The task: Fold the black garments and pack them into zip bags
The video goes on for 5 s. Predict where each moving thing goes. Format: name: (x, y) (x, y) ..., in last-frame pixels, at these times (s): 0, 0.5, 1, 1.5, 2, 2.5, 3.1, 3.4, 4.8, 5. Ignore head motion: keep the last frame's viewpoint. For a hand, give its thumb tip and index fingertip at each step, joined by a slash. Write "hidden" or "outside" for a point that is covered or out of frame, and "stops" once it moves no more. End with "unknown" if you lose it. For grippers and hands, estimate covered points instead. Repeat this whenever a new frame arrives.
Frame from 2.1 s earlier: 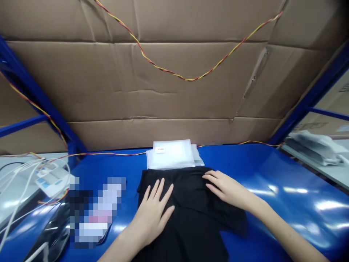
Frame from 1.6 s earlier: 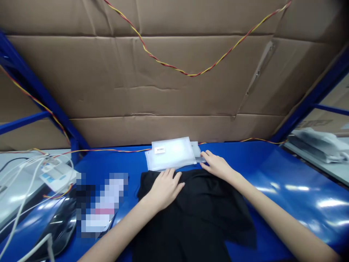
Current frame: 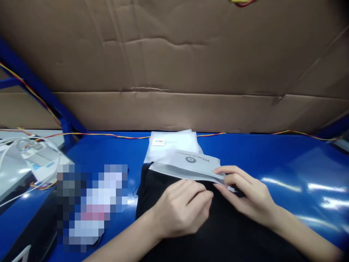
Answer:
frosted zip bag with logo: (188, 166) (180, 166) (204, 160) (206, 163) (211, 169) (214, 169) (182, 139) (176, 143) (172, 143) (172, 143)
black garment: hidden hidden hidden (209, 164) (219, 182) (213, 183) (212, 213) (201, 218) (199, 170) (210, 165)
left hand: (205, 199)/(212, 195) (209, 198)/(215, 192) (175, 160)/(180, 160) (171, 158)/(173, 155) (195, 187)/(203, 186) (190, 174)/(191, 161) (157, 147)/(160, 141) (160, 148)/(157, 139) (197, 201)/(209, 198) (186, 182)/(188, 179)
right hand: (221, 187)/(224, 190) (222, 196)/(209, 192) (245, 170)/(237, 174) (240, 172)/(239, 174) (222, 180)/(218, 168) (233, 182)/(219, 175) (236, 222)/(226, 224) (218, 254)/(207, 233) (239, 168)/(220, 161) (246, 157)/(238, 152)

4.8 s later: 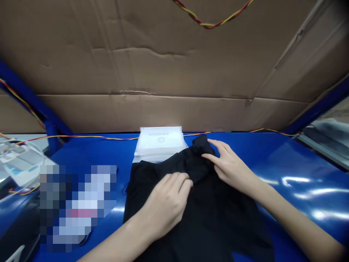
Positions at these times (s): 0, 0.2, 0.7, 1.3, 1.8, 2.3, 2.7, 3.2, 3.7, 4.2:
black garment: (184, 164) (193, 159) (207, 166) (183, 223) (181, 203) (181, 195) (178, 199) (178, 203) (179, 204) (178, 206)
left hand: (181, 191)/(191, 187) (170, 175)/(173, 172) (76, 122)/(78, 107) (129, 174)/(130, 170) (135, 159)/(137, 157) (131, 155)/(131, 153) (141, 204)/(134, 192) unknown
right hand: (219, 161)/(202, 156) (224, 151)/(218, 147) (328, 122)/(319, 117) (227, 176)/(229, 183) (217, 148)/(218, 156) (223, 147)/(221, 148) (219, 151)/(220, 143) (215, 152)/(216, 146) (216, 156)/(218, 156) (219, 150)/(217, 151)

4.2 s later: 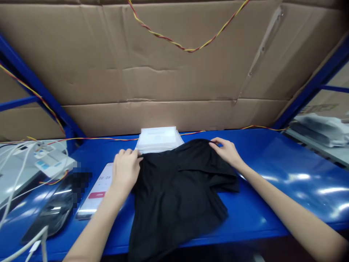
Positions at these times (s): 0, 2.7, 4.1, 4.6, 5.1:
black garment: (177, 189) (171, 195) (174, 197) (182, 194) (191, 179)
left hand: (140, 157)/(141, 158) (150, 219)/(154, 204) (170, 217)/(156, 183) (175, 214)/(176, 187) (155, 210)/(154, 190)
right hand: (210, 143)/(210, 144) (204, 165)/(200, 161) (188, 158)/(183, 159) (190, 179)/(201, 181) (200, 155)/(204, 154)

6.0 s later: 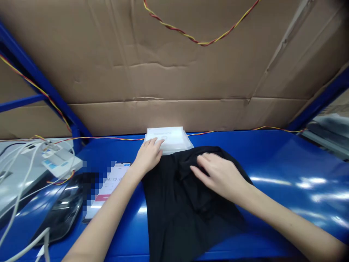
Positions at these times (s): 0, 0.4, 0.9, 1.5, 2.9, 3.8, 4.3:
frosted zip bag with logo: (166, 138) (168, 139) (190, 152) (197, 153) (192, 153) (191, 148) (190, 150)
black garment: (199, 182) (201, 189) (200, 200) (199, 179) (198, 184) (197, 166) (193, 171)
left hand: (162, 149)/(163, 141) (154, 145)/(161, 139) (173, 160)/(187, 154) (182, 170)/(202, 160) (192, 201)/(190, 166) (181, 169)/(189, 158) (183, 179)/(186, 161)
right hand: (194, 167)/(202, 171) (198, 177)/(213, 177) (213, 183)/(204, 191) (200, 170)/(197, 172) (215, 165)/(210, 164) (218, 166)/(199, 159) (198, 183)/(193, 158)

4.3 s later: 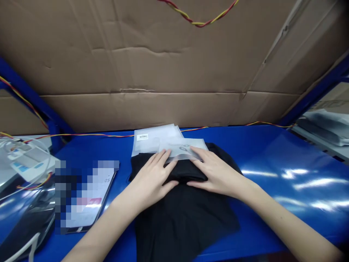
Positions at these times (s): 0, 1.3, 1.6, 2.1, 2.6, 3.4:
frosted zip bag with logo: (182, 148) (188, 146) (186, 146) (179, 149) (180, 151) (181, 157)
left hand: (175, 179)/(178, 159) (172, 175)/(182, 157) (163, 168)/(179, 156) (168, 168)/(175, 160) (162, 167)/(174, 164) (170, 169)/(176, 177)
right hand: (191, 183)/(186, 156) (207, 163)/(193, 158) (196, 172)/(192, 157) (196, 167)/(189, 164) (196, 168)/(194, 169) (198, 165)/(200, 164)

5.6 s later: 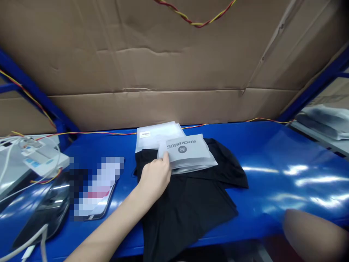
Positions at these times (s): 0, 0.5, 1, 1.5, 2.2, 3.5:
frosted zip bag with logo: (187, 154) (186, 154) (182, 155) (186, 153) (186, 150) (216, 119)
black garment: (188, 162) (187, 160) (183, 166) (189, 159) (189, 156) hidden
left hand: (167, 165)/(166, 157) (166, 167)/(166, 159) (158, 167)/(151, 170) (165, 170)/(156, 178) (165, 167)/(159, 173) (164, 160)/(160, 156)

